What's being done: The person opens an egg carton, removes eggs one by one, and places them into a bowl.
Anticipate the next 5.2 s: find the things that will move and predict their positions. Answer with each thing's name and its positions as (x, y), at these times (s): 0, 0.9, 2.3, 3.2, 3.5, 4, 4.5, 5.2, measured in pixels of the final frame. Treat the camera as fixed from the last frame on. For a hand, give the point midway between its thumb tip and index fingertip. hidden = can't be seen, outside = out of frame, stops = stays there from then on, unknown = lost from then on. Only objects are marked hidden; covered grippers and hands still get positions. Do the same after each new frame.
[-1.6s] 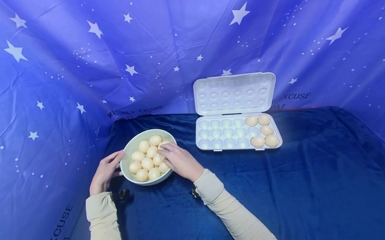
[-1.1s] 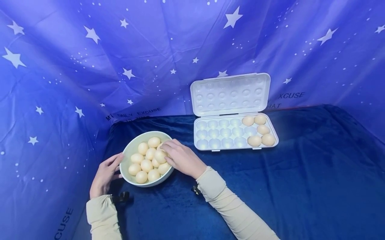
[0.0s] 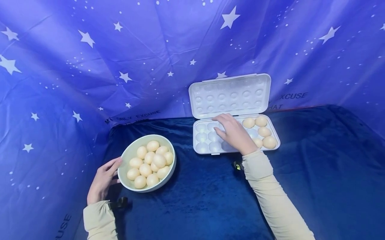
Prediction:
beige egg: (248, 123) hidden (247, 123) (248, 122) (244, 116) (228, 115) (195, 125) (164, 143)
right hand: (218, 123) (243, 118) (253, 121) (252, 119) (248, 115) (231, 114) (198, 125) (167, 143)

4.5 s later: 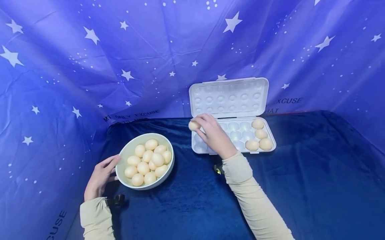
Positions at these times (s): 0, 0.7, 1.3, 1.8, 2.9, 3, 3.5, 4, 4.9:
beige egg: (194, 125) (164, 142) (150, 157) (149, 157) (153, 167) stops
right hand: (198, 125) (167, 141) (153, 159) (154, 165) (171, 152) (176, 149) (203, 142) (226, 139) (253, 143)

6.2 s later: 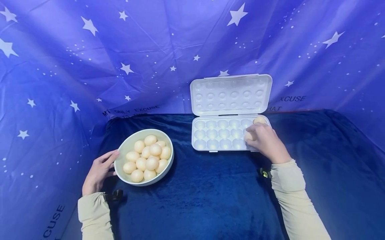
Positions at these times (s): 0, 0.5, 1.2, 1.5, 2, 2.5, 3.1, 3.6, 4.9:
beige egg: (249, 136) (229, 129) (192, 133) (177, 140) (162, 147) (160, 153) stops
right hand: (253, 136) (231, 129) (194, 134) (178, 141) (164, 148) (160, 153) (162, 153) (179, 139) (244, 125)

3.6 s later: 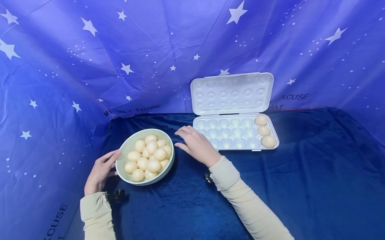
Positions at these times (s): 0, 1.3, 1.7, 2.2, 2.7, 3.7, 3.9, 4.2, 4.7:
beige egg: (264, 131) hidden hidden (263, 131) (263, 130) (241, 118) (226, 118) (204, 120) (181, 131)
right hand: (180, 139) (245, 124) (260, 126) (267, 129) (266, 129) (243, 118) (229, 117) (207, 121) (183, 132)

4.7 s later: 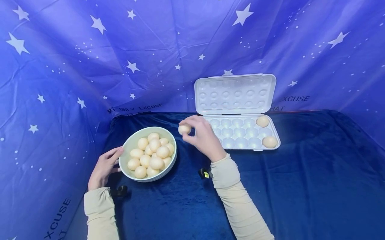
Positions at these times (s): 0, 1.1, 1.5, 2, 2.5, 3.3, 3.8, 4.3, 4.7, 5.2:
beige egg: (185, 129) (160, 155) (160, 155) (166, 156) stops
right hand: (186, 130) (161, 155) (164, 155) (173, 145) (197, 130) (234, 119) (251, 115) (260, 115) (265, 118) (266, 119)

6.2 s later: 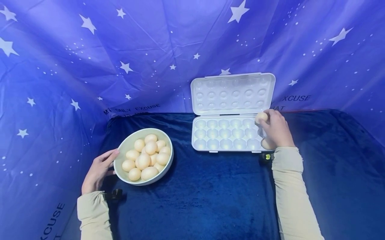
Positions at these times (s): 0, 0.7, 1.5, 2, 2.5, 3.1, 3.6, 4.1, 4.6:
beige egg: (262, 118) (256, 114) (209, 116) (190, 127) (172, 137) (162, 147) (158, 149) stops
right hand: (269, 116) (263, 112) (215, 115) (195, 126) (175, 137) (165, 146) (163, 148) (164, 147) (171, 145)

